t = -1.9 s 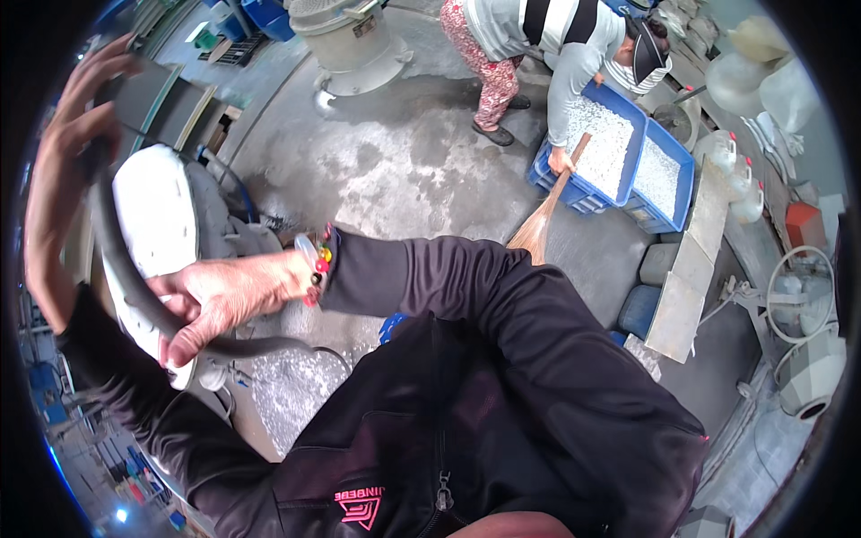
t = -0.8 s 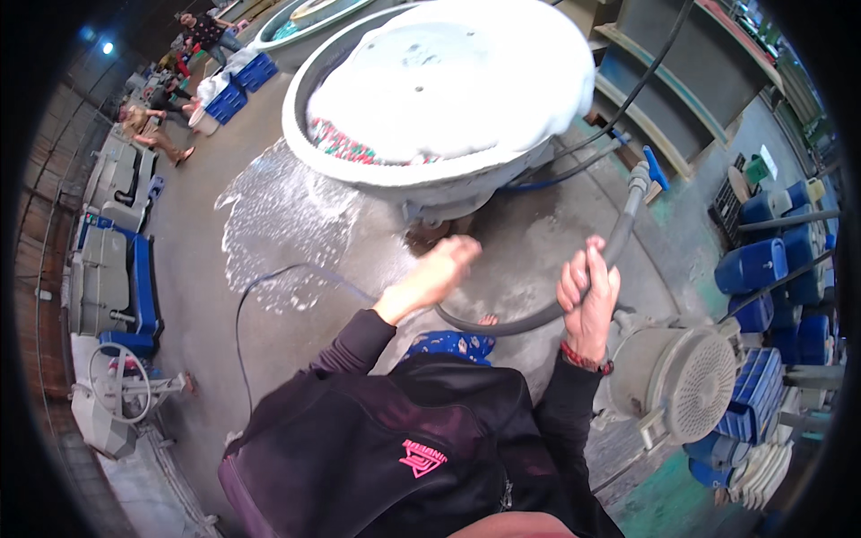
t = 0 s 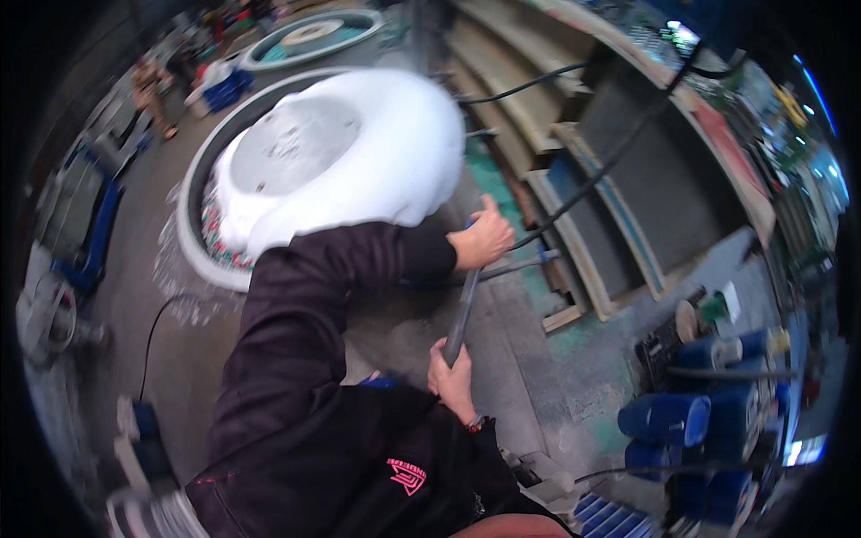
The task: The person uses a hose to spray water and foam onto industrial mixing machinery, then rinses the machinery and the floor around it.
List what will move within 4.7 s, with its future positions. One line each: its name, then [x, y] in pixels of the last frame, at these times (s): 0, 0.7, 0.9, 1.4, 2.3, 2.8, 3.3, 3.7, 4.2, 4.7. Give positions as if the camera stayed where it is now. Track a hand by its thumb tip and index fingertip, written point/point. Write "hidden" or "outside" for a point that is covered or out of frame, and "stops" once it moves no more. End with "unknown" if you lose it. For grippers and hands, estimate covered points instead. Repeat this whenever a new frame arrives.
grey hose with blue valve nozzle: [463, 309] [505, 215] [506, 213] [543, 222] [545, 253] [535, 217] [538, 188] [541, 189] [532, 181] [531, 178]
left hand: [495, 246]/[484, 242] [483, 171]/[470, 171] [508, 283]/[494, 271] [578, 242]/[568, 261] [585, 271]/[571, 286] [573, 242]/[564, 263] [577, 217]/[566, 238] [576, 219]/[566, 234] [569, 208]/[562, 223] [569, 202]/[563, 220]
right hand: [432, 349]/[438, 348] [528, 234]/[515, 219] [529, 213]/[509, 211] [519, 168]/[498, 194] [486, 211]/[481, 210] [493, 175]/[479, 169] [505, 147]/[491, 143] [511, 147]/[484, 141] [496, 140]/[474, 132] [490, 136]/[469, 129]

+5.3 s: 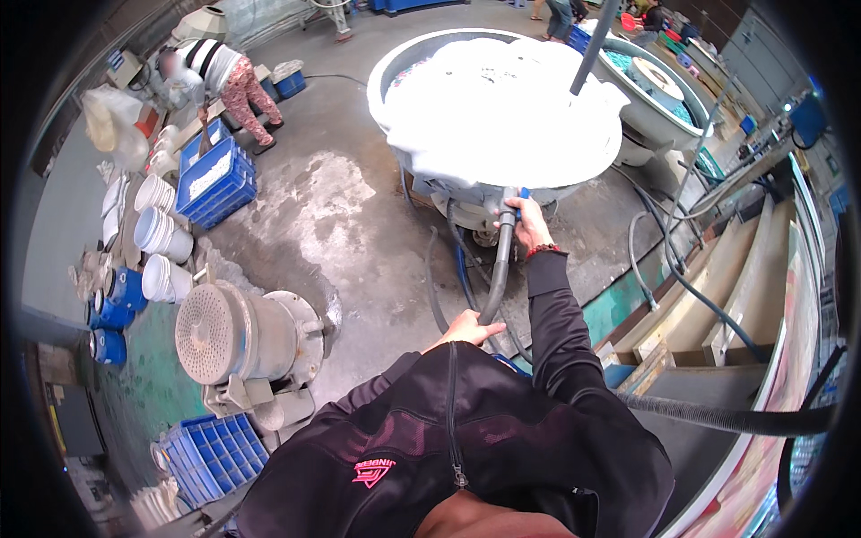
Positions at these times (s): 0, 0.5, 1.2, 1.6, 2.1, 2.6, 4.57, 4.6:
grey hose with blue valve nozzle: [500, 266] [491, 274] [524, 288] [445, 288] [456, 277] [424, 270] [379, 187] [380, 185]
left hand: [500, 326]/[484, 331] [483, 333]/[472, 334] [511, 339]/[492, 336] [464, 339]/[451, 349] [462, 335]/[456, 342] [438, 322]/[424, 336] [375, 231]/[370, 237] [375, 228]/[370, 233]
right hand: [509, 201]/[511, 195] [510, 204]/[513, 198] [543, 228]/[545, 225] [433, 220]/[438, 203] [451, 212]/[455, 204] [414, 201]/[418, 193] [387, 134]/[390, 137] [389, 131]/[392, 133]

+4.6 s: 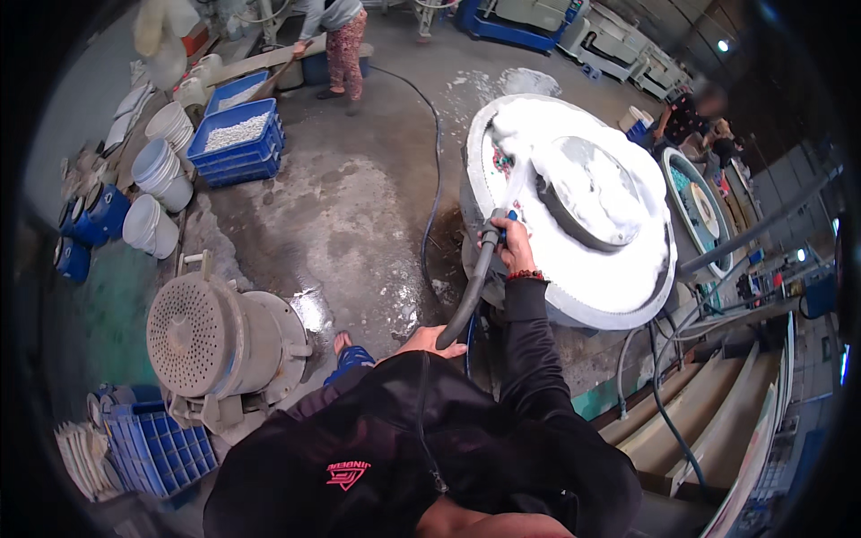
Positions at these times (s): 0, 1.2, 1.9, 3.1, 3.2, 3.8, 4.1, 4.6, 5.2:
grey hose with blue valve nozzle: [474, 288] [505, 282] [543, 267] [543, 238] [539, 242] [503, 212] [517, 210] [551, 258] [562, 309]
left hand: [466, 349]/[451, 345] [456, 322]/[448, 318] [519, 309]/[503, 309] [528, 278]/[511, 284] [525, 281]/[509, 284] [493, 248]/[478, 253] [500, 250]/[485, 254] [523, 278]/[499, 289] [533, 340]/[517, 336]
right hand: [496, 219]/[495, 220] [560, 239]/[559, 243] [584, 217]/[583, 219] [569, 192]/[568, 195] [564, 196]/[563, 198] [526, 160]/[524, 164] [547, 159]/[545, 162] [596, 219]/[595, 222] [609, 271]/[606, 271]

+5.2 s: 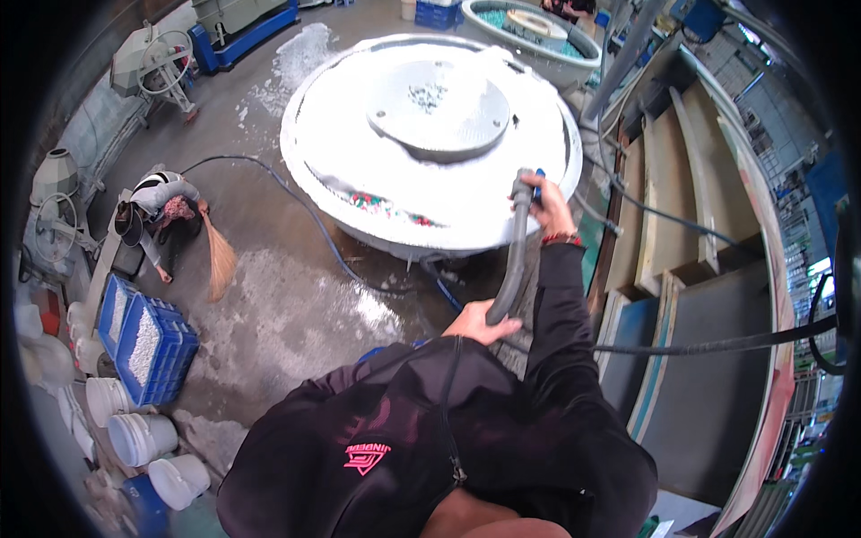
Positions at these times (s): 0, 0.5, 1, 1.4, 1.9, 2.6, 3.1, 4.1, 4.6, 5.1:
grey hose with blue valve nozzle: [517, 258] [556, 267] [570, 285] [571, 264] [550, 258] [547, 278] [430, 303] [316, 328] [298, 317] [298, 298]
left hand: [519, 320]/[503, 324] [559, 331]/[543, 331] [571, 338]/[557, 338] [575, 325]/[561, 326] [562, 321]/[546, 326] [553, 335]/[540, 331] [461, 354]/[455, 368] [340, 384]/[340, 392] [320, 379]/[325, 385] [306, 371]/[318, 388]
right hand: [524, 178]/[521, 177] [564, 187]/[560, 183] [575, 213]/[569, 204] [573, 191]/[569, 187] [546, 174]/[541, 169] [546, 214]/[540, 212] [404, 235]/[404, 235] [289, 242]/[295, 243] [275, 232]/[280, 230] [275, 212]/[287, 190]

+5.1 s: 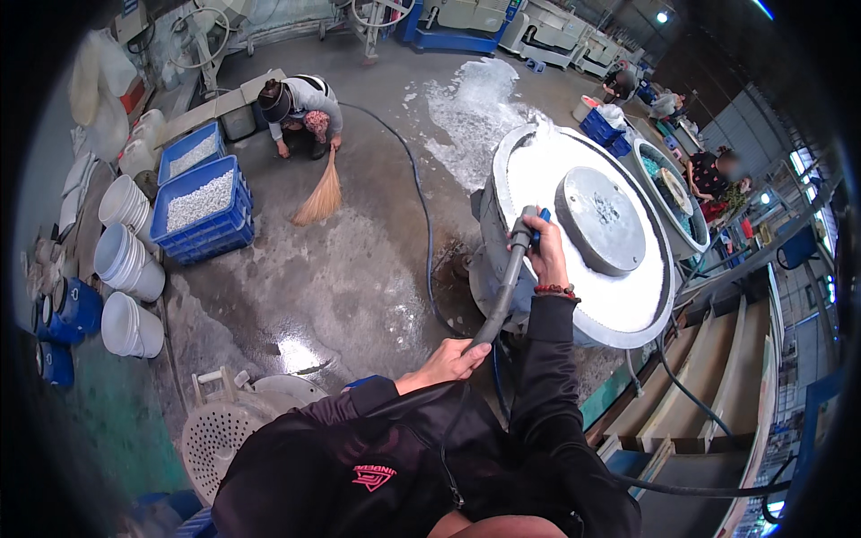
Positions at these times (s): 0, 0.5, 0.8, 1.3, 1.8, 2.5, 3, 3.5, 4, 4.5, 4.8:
grey hose with blue valve nozzle: [507, 289] [506, 301] [507, 306] [502, 304] [552, 274] [547, 281] [594, 360] [599, 349] [566, 308] [518, 221] [519, 222]
left hand: [487, 347]/[473, 365] [502, 360]/[486, 370] [506, 358]/[486, 370] [502, 362]/[485, 374] [547, 330]/[527, 332] [550, 308]/[529, 324] [581, 388]/[565, 387] [581, 372]/[561, 378] [563, 324]/[541, 329] [501, 239]/[488, 255] [485, 229]/[485, 243]
right hand: [527, 218]/[529, 208] [523, 236]/[521, 235] [524, 234]/[522, 233] [518, 234]/[518, 231] [576, 205]/[573, 204] [562, 235]/[559, 234] [626, 327]/[621, 325] [629, 320]/[624, 320] [584, 281]/[579, 283] [538, 188]/[535, 192] [547, 193]/[546, 200]

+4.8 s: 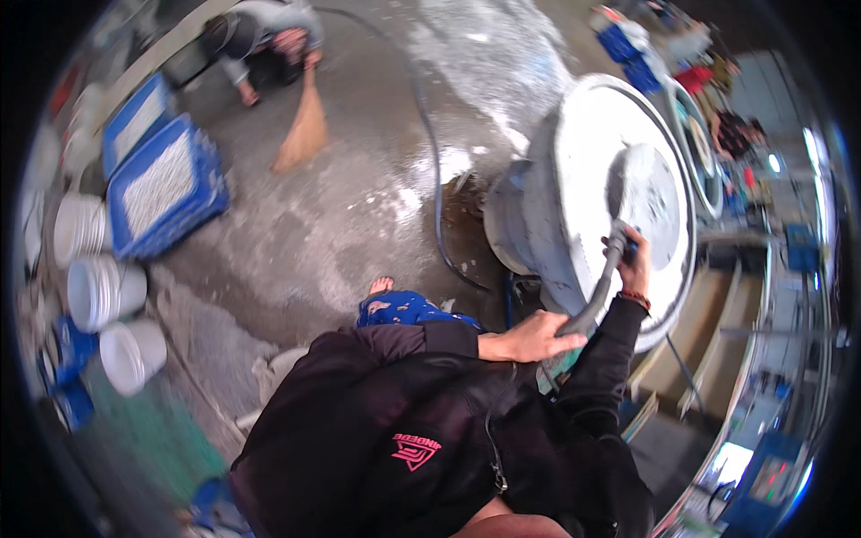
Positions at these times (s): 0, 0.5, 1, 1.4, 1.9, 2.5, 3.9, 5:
grey hose with blue valve nozzle: [601, 286] [586, 308] [587, 335] [603, 334] [627, 350] [633, 346] [652, 334] [591, 251]
left hand: [582, 339]/[571, 334] [569, 355]/[557, 348] [577, 367]/[564, 358] [598, 360]/[572, 369] [611, 393]/[592, 390] [617, 395]/[598, 390] [639, 384]/[629, 376] [581, 265]/[564, 286]
right hand: [627, 228]/[620, 226] [616, 257]/[610, 252] [625, 303]/[619, 299] [632, 299]/[626, 297] [663, 305]/[658, 300] [665, 299]/[662, 292] [680, 285]/[679, 280] [627, 228]/[619, 220]

